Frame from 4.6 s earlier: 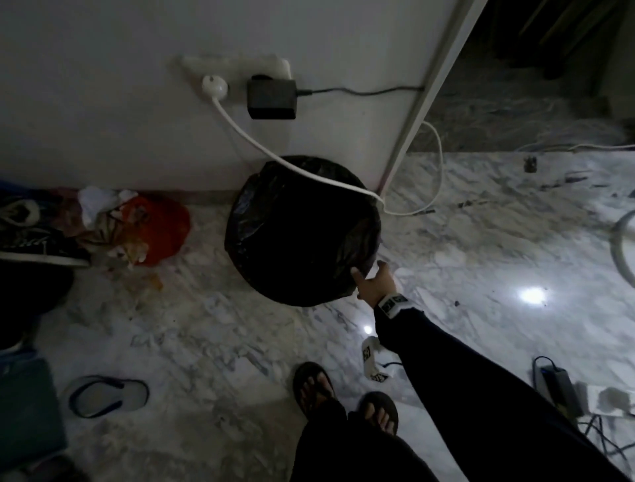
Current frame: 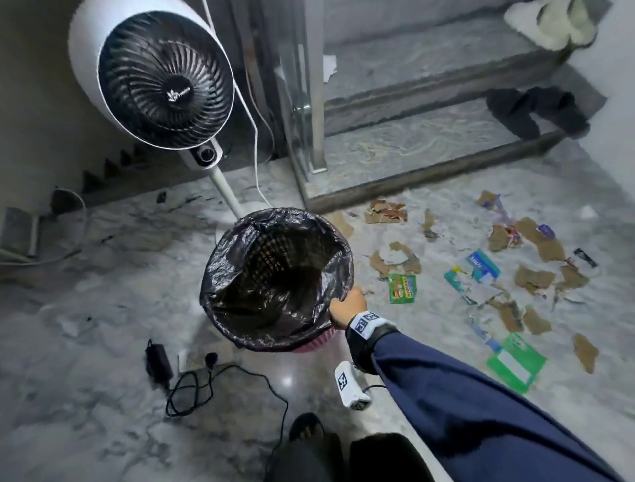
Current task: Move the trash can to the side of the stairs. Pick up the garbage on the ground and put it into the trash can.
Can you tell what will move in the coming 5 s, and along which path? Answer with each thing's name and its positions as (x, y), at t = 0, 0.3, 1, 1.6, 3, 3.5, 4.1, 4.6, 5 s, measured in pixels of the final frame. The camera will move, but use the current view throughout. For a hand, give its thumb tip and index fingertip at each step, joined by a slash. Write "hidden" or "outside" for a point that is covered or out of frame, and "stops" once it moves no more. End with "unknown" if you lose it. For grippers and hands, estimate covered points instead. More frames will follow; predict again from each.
cardboard piece with dark wrapper: hidden (397, 386) (408, 380) (418, 365) (304, 301) hidden hidden hidden hidden
small torn paper scrap: (369, 291) (369, 291) (369, 291) (377, 308) hidden hidden hidden hidden hidden
crumpled white paper: (394, 256) (394, 256) (394, 256) (394, 256) (394, 256) (394, 256) (394, 256) (384, 261) (377, 247)
green Energen sachet with cardboard: (402, 288) (402, 288) (402, 288) (402, 288) (402, 288) (402, 288) (402, 288) (402, 284) (413, 271)

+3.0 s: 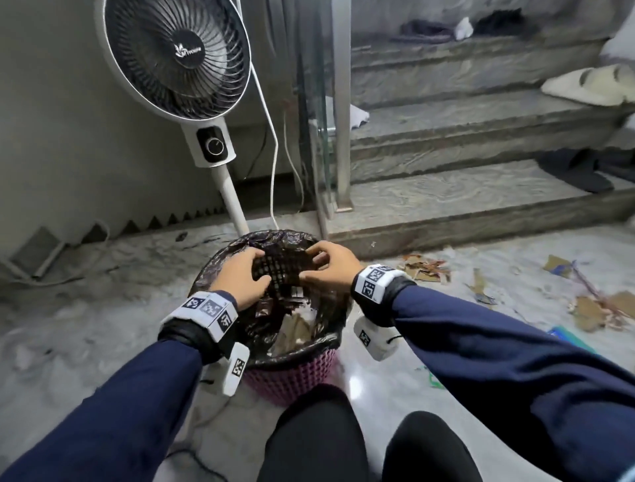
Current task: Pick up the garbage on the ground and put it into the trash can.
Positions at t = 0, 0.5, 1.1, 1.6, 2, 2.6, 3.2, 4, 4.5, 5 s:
crumpled white paper: (433, 319) (433, 319) (433, 319) (420, 323) (409, 296) (323, 207) (254, 316) hidden hidden hidden
green Energen sachet with cardboard: (435, 379) (435, 379) (435, 379) (447, 367) (464, 345) (391, 237) (288, 326) stops
cardboard scraps with small blue wrapper: (424, 332) (424, 332) (424, 332) (424, 332) (424, 332) (424, 332) (424, 332) (424, 332) (430, 350) (439, 322)
small crumpled white scrap: (387, 320) (387, 320) (387, 320) (387, 320) (387, 320) (387, 320) hidden hidden (398, 335) (408, 319)
left hand: (270, 277)/(265, 255) (432, 282)/(422, 263) (430, 338)/(418, 310) (406, 324)/(408, 320) (398, 298)/(400, 289) (308, 219)/(310, 205) (247, 287)/(224, 257) (419, 309)/(407, 291) (398, 337)/(402, 335) (410, 321)/(409, 318)
right hand: (299, 277)/(308, 256) (443, 312)/(457, 289) (442, 371)/(448, 324) (447, 356)/(446, 339) (469, 330)/(474, 326) (407, 238)/(406, 230) (305, 299)/(293, 257) (448, 337)/(454, 312) (442, 356)/(426, 346) (452, 324)/(448, 325)

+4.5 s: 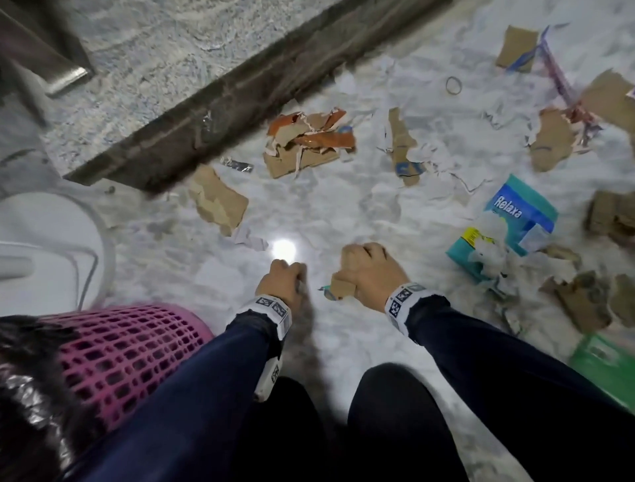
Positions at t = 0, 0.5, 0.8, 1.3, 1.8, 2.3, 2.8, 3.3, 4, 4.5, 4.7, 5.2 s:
cardboard scraps with small blue wrapper: (342, 285) (347, 253) (352, 263) hidden outside hidden hidden hidden hidden hidden hidden hidden
small crumpled white scrap: (296, 281) (300, 267) (282, 255) outside hidden hidden hidden hidden hidden hidden hidden hidden
torn tan cardboard piece: (217, 199) (217, 199) (217, 199) (217, 199) (217, 199) (217, 199) (217, 199) (240, 192) (213, 176) outside outside hidden
bunch of orange and brown cardboard scraps: (309, 142) (309, 142) (309, 142) (309, 142) (309, 142) (309, 142) (309, 142) (299, 159) (319, 132) hidden hidden hidden
left hand: (295, 290)/(301, 280) (301, 279)/(301, 269) (291, 278)/(285, 265) outside outside (242, 205)/(207, 179) (266, 223)/(232, 173) (257, 213)/(246, 196) (236, 222)/(208, 177) unknown
right hand: (360, 289)/(336, 281) (365, 261)/(360, 258) (357, 273)/(359, 258) outside outside (345, 193)/(391, 148) (306, 152)/(344, 107) (321, 162)/(334, 148) (359, 175)/(358, 180) unknown

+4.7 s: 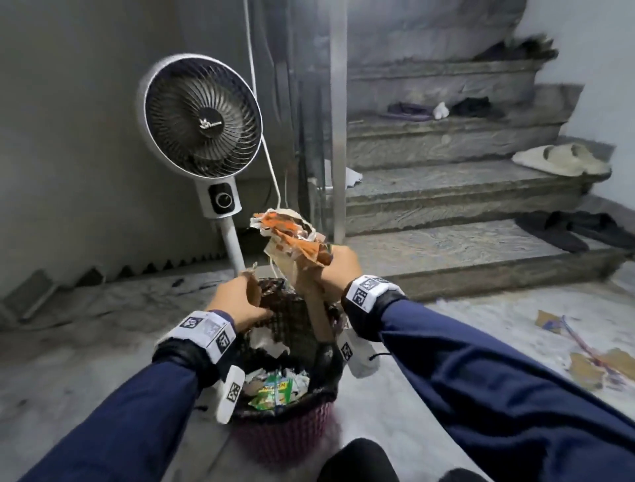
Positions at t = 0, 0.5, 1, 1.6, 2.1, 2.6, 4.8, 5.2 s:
bunch of orange and brown cardboard scraps: (293, 244) (288, 374) stops
small square cardboard piece: (412, 329) (412, 329) (412, 329) (412, 329) (412, 329) (398, 328) (304, 367) (304, 367)
small white paper bits: (443, 292) (443, 292) (443, 292) (443, 292) (443, 292) (429, 290) hidden hidden
left hand: (273, 311)/(257, 286) (273, 319)/(257, 298) (353, 283)/(341, 273) (404, 325)/(389, 314) (416, 332)/(384, 316) (395, 325)/(390, 320) unknown
right hand: (307, 262)/(316, 269) (293, 329)/(303, 300) (377, 287)/(384, 282) (431, 333)/(443, 320) (418, 303)/(447, 299) (425, 305)/(422, 308) unknown

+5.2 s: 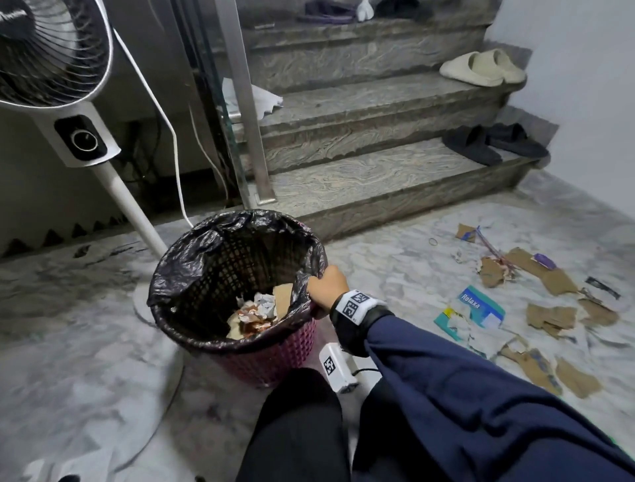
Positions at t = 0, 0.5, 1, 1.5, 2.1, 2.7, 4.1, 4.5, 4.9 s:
blue Relaxa bag with paper scraps: (472, 312) (472, 312) (472, 312) (461, 318) (442, 280) (364, 159) (314, 256) stops
printed cardboard piece with white paper: (536, 368) (536, 368) (536, 368) (500, 357) (502, 322) (433, 191) hidden hidden hidden
green packet with blue wrapper strip: (575, 423) (575, 423) (575, 423) (575, 423) (575, 423) (575, 423) (575, 423) (543, 412) (523, 405)
small brown cardboard scrap: hidden (319, 388) (319, 388) (319, 388) (319, 388) (319, 388) (319, 388) (319, 388) (378, 335)
narrow cardboard strip: hidden hidden hidden (485, 327) (461, 292) hidden (445, 308) stops

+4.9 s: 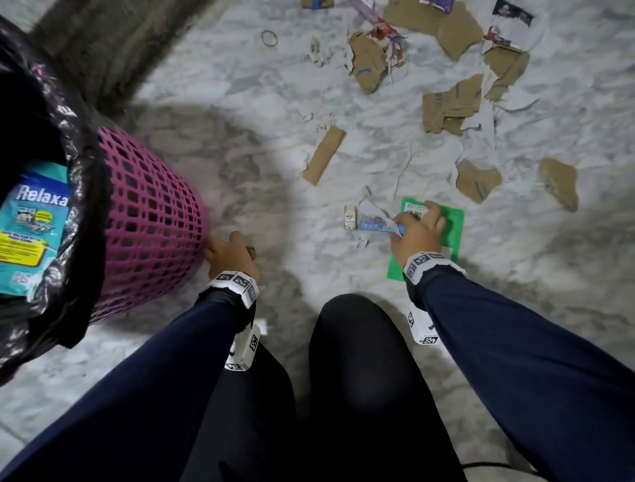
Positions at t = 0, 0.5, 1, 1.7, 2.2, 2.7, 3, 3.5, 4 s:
green packet with blue wrapper strip: (429, 238) (417, 243) (405, 239) (63, 41) (50, 206) stops
small brown cardboard scrap: (249, 253) (259, 253) (265, 236) outside hidden hidden hidden hidden hidden
narrow cardboard strip: (324, 154) (324, 154) (324, 154) (324, 154) (324, 154) (324, 154) (324, 154) (324, 154) (359, 198)
bunch of torn cardboard with white paper: (452, 105) (452, 105) (452, 105) (452, 105) (452, 105) (452, 105) (452, 105) (452, 105) (447, 152)
left hand: (251, 266)/(240, 247) (269, 263)/(253, 246) (278, 249)/(263, 225) outside outside (219, 237)/(186, 180) (343, 229)/(315, 192) (348, 215)/(340, 149) (355, 214)/(353, 212)
right hand: (395, 235)/(395, 222) (390, 239)/(395, 220) (408, 229)/(394, 216) outside outside (322, 175)/(334, 137) (441, 201)/(456, 162) (472, 173)/(474, 96) (468, 176)/(461, 158)

